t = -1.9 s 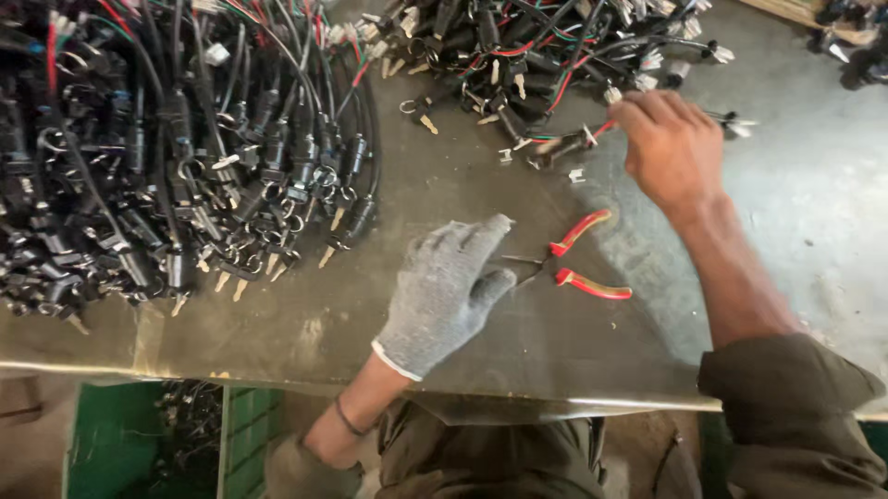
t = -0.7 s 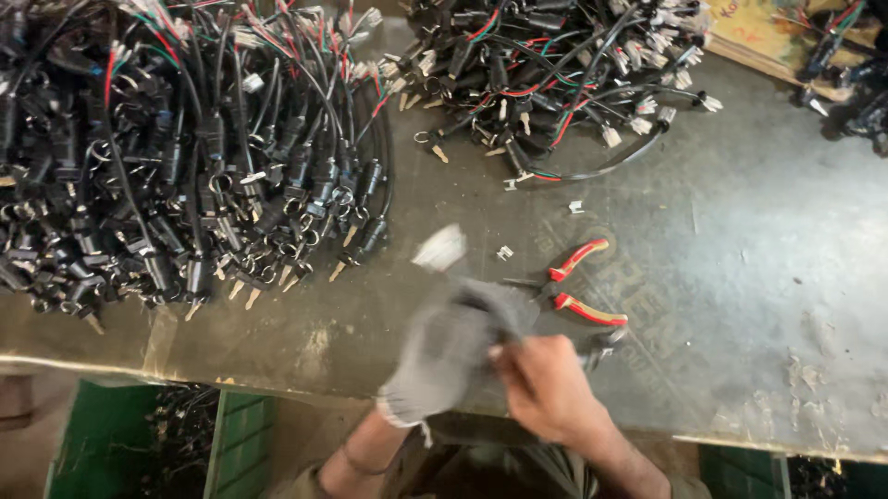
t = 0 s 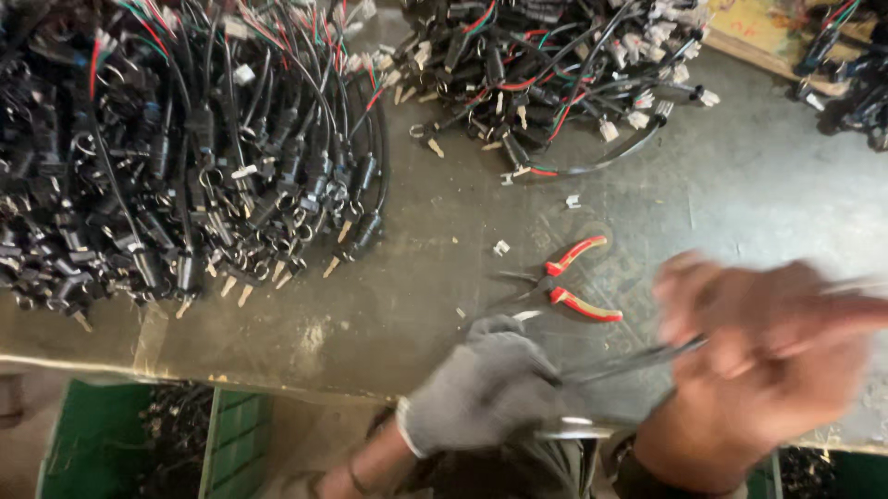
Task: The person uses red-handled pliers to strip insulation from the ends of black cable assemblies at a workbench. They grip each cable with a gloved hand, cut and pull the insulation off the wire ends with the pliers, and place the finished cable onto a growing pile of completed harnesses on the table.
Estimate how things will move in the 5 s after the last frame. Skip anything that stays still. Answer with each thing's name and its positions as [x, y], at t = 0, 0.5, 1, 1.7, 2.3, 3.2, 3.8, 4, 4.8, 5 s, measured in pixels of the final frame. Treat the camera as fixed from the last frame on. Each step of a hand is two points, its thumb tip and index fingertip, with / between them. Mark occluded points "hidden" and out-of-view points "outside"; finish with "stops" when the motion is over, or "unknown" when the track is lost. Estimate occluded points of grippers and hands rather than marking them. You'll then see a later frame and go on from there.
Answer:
red-handled pliers: [552, 283] [552, 283] [552, 283] [552, 283] [552, 283] [591, 271] [533, 328] [545, 325] [542, 331] [533, 327]
black key-switch cable assembly: [638, 360] [426, 301] [409, 308] [413, 323] [414, 385] [472, 209] [548, 250] [556, 250] [590, 230] [590, 224]
left hand: [533, 404]/[543, 377] [488, 304]/[487, 287] [506, 339]/[495, 315] [506, 376]/[509, 350] [513, 407]/[517, 395] [489, 327]/[511, 318] [489, 331]/[505, 301] [511, 369]/[506, 294] [502, 334]/[499, 285] [508, 341]/[498, 277]
right hand: [840, 338]/[770, 356] [517, 321]/[538, 295] [525, 344]/[517, 310] [528, 357]/[526, 331] [524, 401]/[506, 404] [593, 279]/[582, 267] [535, 327]/[533, 308] [534, 330]/[550, 312] [520, 332]/[538, 315] [529, 338]/[534, 313]

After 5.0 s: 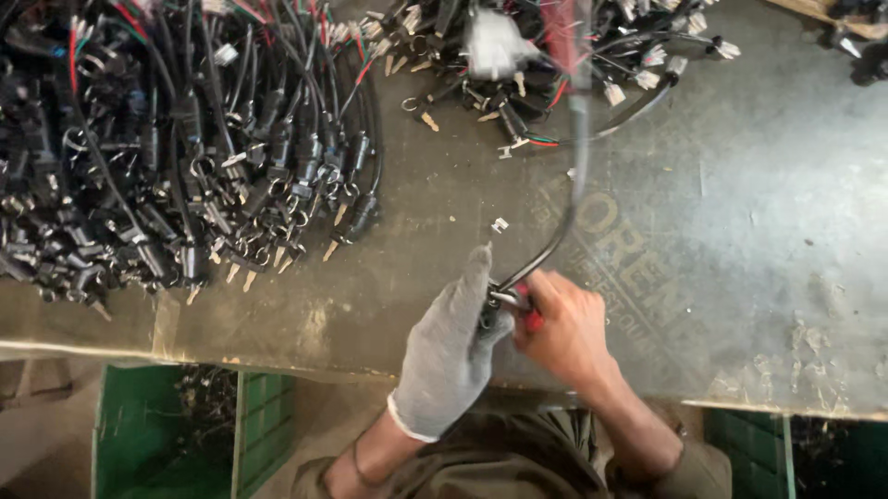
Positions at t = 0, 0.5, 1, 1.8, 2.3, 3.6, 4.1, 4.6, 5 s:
red-handled pliers: [526, 305] [515, 300] [546, 213] stops
black key-switch cable assembly: [574, 201] [529, 188] [231, 122] [220, 54] stops
black key-switch cable assembly: [610, 130] [610, 130] [606, 131] [463, 292] [499, 250] [409, 278] [410, 233] [419, 235] [419, 235]
left hand: [495, 322]/[482, 258] [490, 314]/[471, 251] [318, 172]/[235, 136] [490, 276]/[499, 280] [490, 260]/[508, 237] [496, 286]/[490, 257] [519, 294]/[501, 256] [497, 293]/[492, 242] [499, 315]/[510, 275]
right hand: [522, 316]/[527, 291] [510, 320]/[519, 297] [566, 147]/[563, 131] [488, 335]/[504, 301] [509, 295]/[517, 285] [519, 289]/[518, 249] [535, 295]/[515, 261] [520, 293]/[518, 289] [508, 302]/[507, 309]

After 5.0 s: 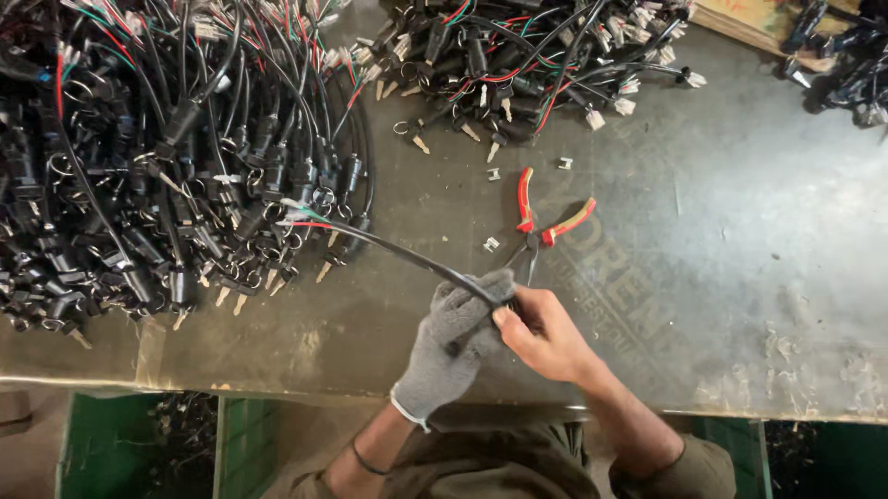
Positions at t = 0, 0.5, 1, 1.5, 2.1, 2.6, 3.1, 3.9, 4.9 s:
red-handled pliers: [536, 233] [536, 233] [555, 233] [532, 307] [515, 327] [510, 328] [517, 326] [493, 298] [506, 244]
black key-switch cable assembly: [416, 259] [457, 237] [474, 191] [548, 265] [562, 275] [514, 215] [531, 225] [510, 228] [206, 48]
left hand: [496, 336]/[506, 297] [499, 309]/[503, 276] [457, 312]/[465, 295] [479, 317]/[499, 289] [477, 328]/[488, 287] [497, 347]/[475, 279] [483, 334]/[481, 287] [463, 310]/[440, 243] [443, 296]/[434, 253]
right hand: [502, 322]/[501, 328] [515, 293]/[517, 272] [540, 260]/[549, 217] [519, 307]/[515, 291] [505, 327]/[513, 309] [497, 336]/[502, 307] [508, 338]/[513, 313] [474, 314]/[500, 290] outside

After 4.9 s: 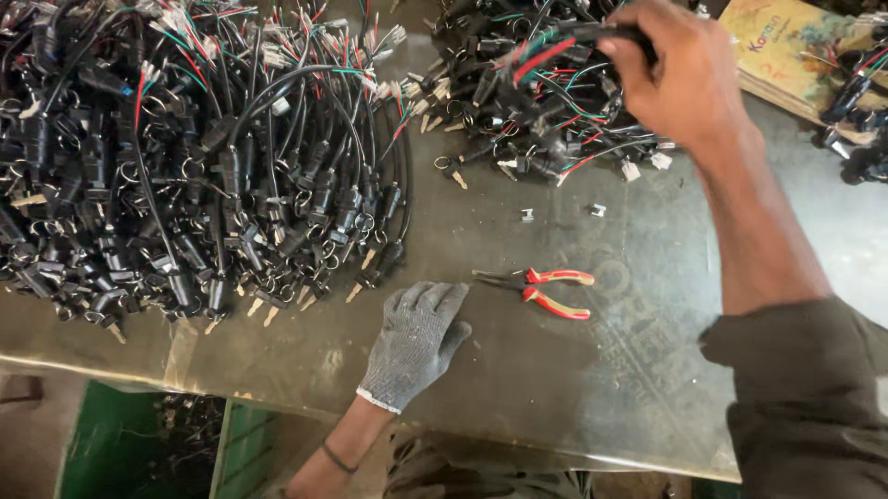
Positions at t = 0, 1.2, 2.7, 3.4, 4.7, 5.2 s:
bunch of black cable assemblies: [597, 35] hidden [560, 243] [569, 247] [581, 271] [584, 265]
bunch of black cable assemblies: hidden hidden [608, 143] [601, 162] [559, 234] [552, 234]
left hand: [465, 330]/[461, 288] [467, 329]/[459, 284] [461, 247]/[451, 217] [487, 256]/[470, 217] [526, 306]/[548, 262] [533, 310]/[544, 256]

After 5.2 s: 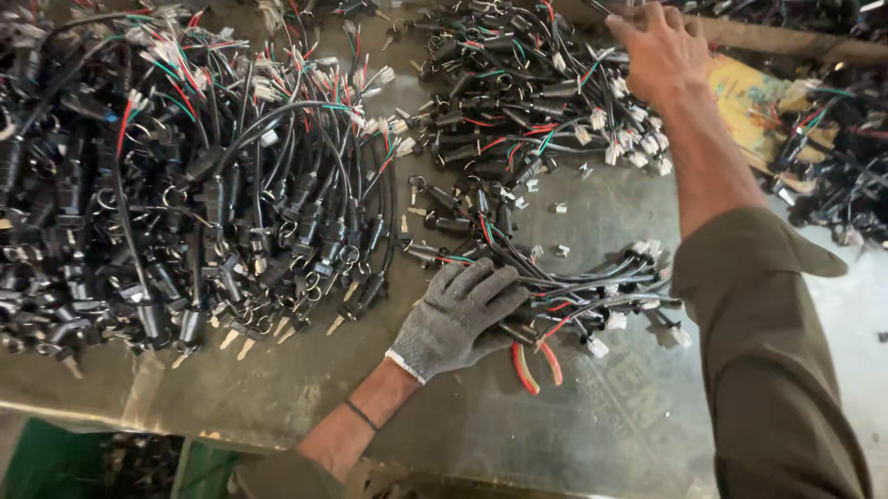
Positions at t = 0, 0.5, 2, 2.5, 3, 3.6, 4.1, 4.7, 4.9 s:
bunch of black cable assemblies: [597, 28] [588, 49] hidden hidden [598, 75] [589, 234] [582, 234] stops
black key-switch cable assembly: hidden hidden hidden hidden hidden [647, 261] [578, 316] [487, 397] [483, 387]
left hand: [513, 346]/[524, 292] [515, 346]/[522, 291] [513, 347]/[520, 292] [507, 348]/[520, 291] [513, 339]/[530, 312] [506, 375]/[529, 306] [511, 379]/[524, 374] [508, 380]/[517, 373] [446, 353]/[454, 346]
right hand: [627, 62]/[592, 12] [580, 51]/[582, 29] unknown

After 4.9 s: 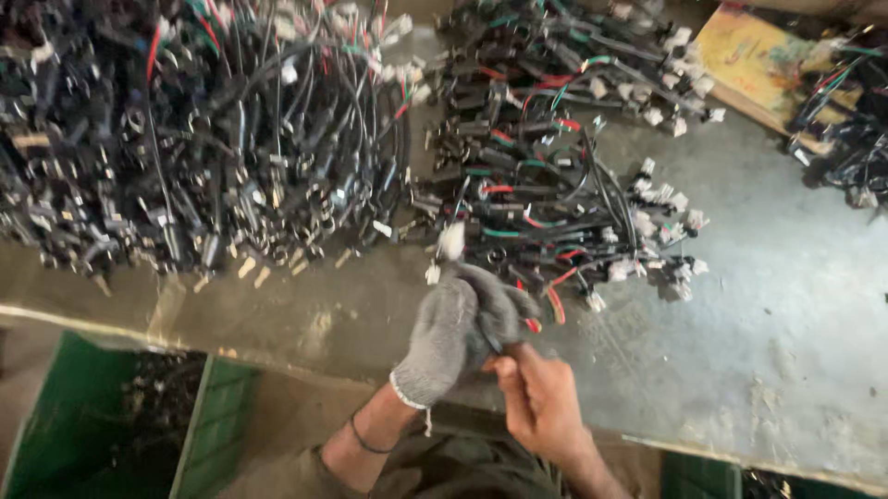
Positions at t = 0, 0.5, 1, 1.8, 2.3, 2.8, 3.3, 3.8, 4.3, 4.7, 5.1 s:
red-handled pliers: [541, 299] [541, 299] [541, 299] [541, 299] [541, 299] [541, 299] [541, 299] [541, 299] [599, 367] [537, 351] [522, 358]
black key-switch cable assembly: [488, 326] [614, 410] [499, 227] [409, 323] [434, 261] [448, 256] [401, 352] [467, 250] [514, 251] [599, 303] [585, 301]
left hand: [454, 294]/[462, 288] [619, 475]/[614, 459] [485, 297]/[495, 278] [521, 358]/[514, 337] [504, 339]/[470, 267] [492, 343]/[490, 320] [493, 412]/[507, 385] [474, 330]/[486, 309] [478, 334]/[486, 314] [515, 387]/[518, 319] [503, 380]/[502, 309]
right hand: [497, 361]/[492, 358] [758, 386]/[704, 433] [493, 330]/[504, 280] [525, 354]/[527, 324] [510, 353]/[511, 325] [501, 345]/[492, 344] [506, 402]/[476, 368] [509, 347]/[539, 323] [613, 380]/[592, 356] [536, 366]/[528, 324] [502, 350]/[524, 345]

